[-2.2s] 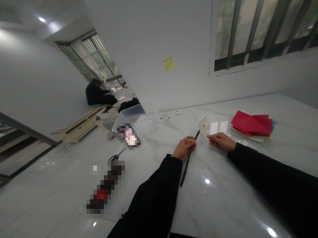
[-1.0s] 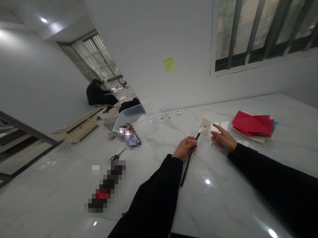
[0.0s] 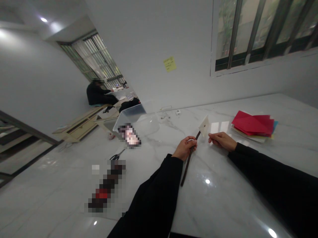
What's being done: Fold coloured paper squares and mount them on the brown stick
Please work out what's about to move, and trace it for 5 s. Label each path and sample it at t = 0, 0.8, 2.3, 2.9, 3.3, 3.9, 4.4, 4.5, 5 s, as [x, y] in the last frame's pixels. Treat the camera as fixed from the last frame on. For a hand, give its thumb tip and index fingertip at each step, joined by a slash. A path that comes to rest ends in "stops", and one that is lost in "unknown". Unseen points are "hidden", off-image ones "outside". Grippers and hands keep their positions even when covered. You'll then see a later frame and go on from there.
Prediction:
brown stick: [188, 161] [188, 161] [195, 161] [205, 169] [204, 178] [209, 183] [206, 185] stops
white paper square: [205, 127] [205, 127] [193, 119] [195, 125] [195, 131] [192, 134] [196, 136] stops
small metal pin: [205, 126] [205, 127] [192, 119] [196, 125] [195, 131] [192, 134] [197, 136] stops
left hand: [197, 141]/[195, 140] [198, 142]/[196, 140] [194, 139]/[196, 136] [197, 140]/[198, 139] [192, 137]/[193, 133] [193, 136]/[193, 134] [197, 136]/[198, 133] stops
right hand: [209, 134]/[209, 141] [211, 131]/[212, 123] [208, 135]/[209, 143] [196, 152]/[198, 157] [196, 162]/[199, 166] [197, 147]/[198, 151] [201, 138]/[201, 139] stops

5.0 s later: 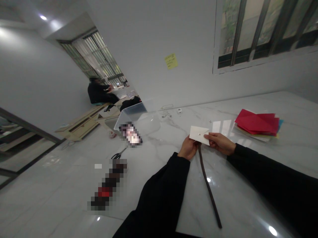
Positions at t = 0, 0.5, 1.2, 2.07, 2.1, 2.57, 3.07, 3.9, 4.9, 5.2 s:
brown stick: [207, 184] [208, 185] [210, 183] [214, 181] stops
white paper square: [199, 135] [200, 135] [200, 135] [204, 130] [203, 131] [202, 132] [204, 134] [204, 133] [204, 133] [201, 133]
small metal pin: [200, 135] [200, 135] hidden [234, 174] stops
left hand: [200, 136]/[201, 134] [200, 136]/[201, 134] [201, 137]/[201, 133] [197, 132]/[192, 125] [198, 133]/[192, 126] [203, 140]/[194, 128] [198, 135]/[197, 131] [192, 132]/[188, 132] [192, 135]/[189, 127] [188, 133]/[186, 126]
right hand: [204, 136]/[204, 138] [204, 136]/[205, 139] [205, 136]/[206, 137] [207, 134]/[206, 134] [207, 135]/[205, 134] [206, 135]/[205, 133] [204, 142]/[209, 122] [215, 131]/[215, 124] unknown

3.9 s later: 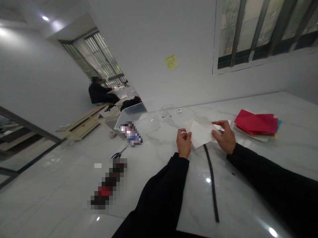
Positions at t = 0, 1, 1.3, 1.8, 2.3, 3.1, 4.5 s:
white paper square: [203, 133] [203, 133] [200, 133] [200, 133] [196, 139] [157, 137] [156, 143]
left hand: [191, 132]/[188, 132] [191, 135]/[189, 127] [187, 133]/[186, 127] [189, 135]/[188, 128] [187, 131]/[188, 128] [173, 136]/[170, 136] [178, 136]/[169, 131]

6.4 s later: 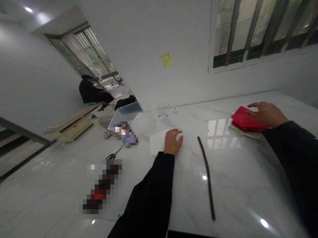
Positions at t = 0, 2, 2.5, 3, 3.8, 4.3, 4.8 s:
red paper square: [246, 118] hidden hidden [234, 117] [201, 136] [200, 134] [203, 134]
left hand: [182, 136]/[182, 132] [185, 141]/[180, 131] [185, 139]/[186, 132] [187, 138]/[189, 133] [198, 139]/[196, 141] [189, 133]/[188, 130] [191, 134]/[192, 133]

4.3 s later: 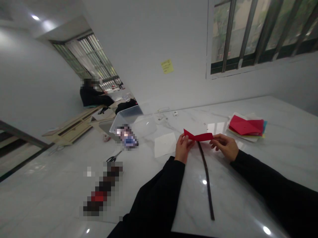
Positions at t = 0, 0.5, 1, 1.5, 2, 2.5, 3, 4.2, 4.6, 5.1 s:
red paper square: [198, 136] [201, 136] [203, 143] [202, 144] [202, 147] [204, 146] [205, 149] [204, 150] [204, 151] [199, 147]
left hand: [188, 136]/[187, 133] [190, 136]/[191, 135] [196, 142]/[186, 131] [198, 143]/[194, 137] [199, 144]/[196, 137] [200, 144]/[198, 138] [202, 148]/[200, 141] [204, 148]/[202, 144] [205, 150]/[203, 146] [199, 144]/[198, 142]
right hand: [211, 140]/[211, 139] [213, 140]/[213, 138] [213, 139]/[213, 136] [210, 142]/[216, 144] [209, 141]/[206, 142] [209, 142]/[207, 145] [207, 145]/[203, 146] [207, 146]/[203, 146] [211, 141]/[209, 148] [207, 146]/[209, 154]

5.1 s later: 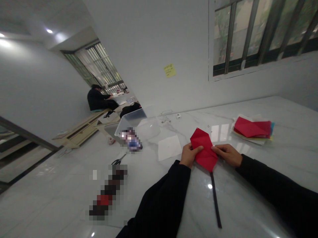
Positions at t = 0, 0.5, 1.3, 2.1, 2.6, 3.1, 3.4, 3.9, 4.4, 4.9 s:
red paper square: [204, 149] [208, 154] [211, 153] [216, 143] [212, 146] [211, 144] [209, 142] [205, 139] [206, 139] [212, 143]
left hand: [204, 147]/[202, 145] [208, 152]/[207, 148] [208, 151]/[205, 147] [214, 158]/[215, 152] [212, 153]/[206, 140] [210, 150]/[205, 142] [207, 149]/[203, 146] [205, 146]/[201, 144] [205, 146]/[202, 144] [209, 149]/[207, 148]
right hand: [212, 149]/[215, 157] [211, 150]/[210, 153] [212, 150]/[211, 153] [215, 143]/[215, 146] [212, 149]/[214, 154] [211, 150]/[213, 154] [209, 154]/[210, 156] [210, 153]/[214, 160] [210, 154]/[215, 160] [212, 149]/[215, 154]

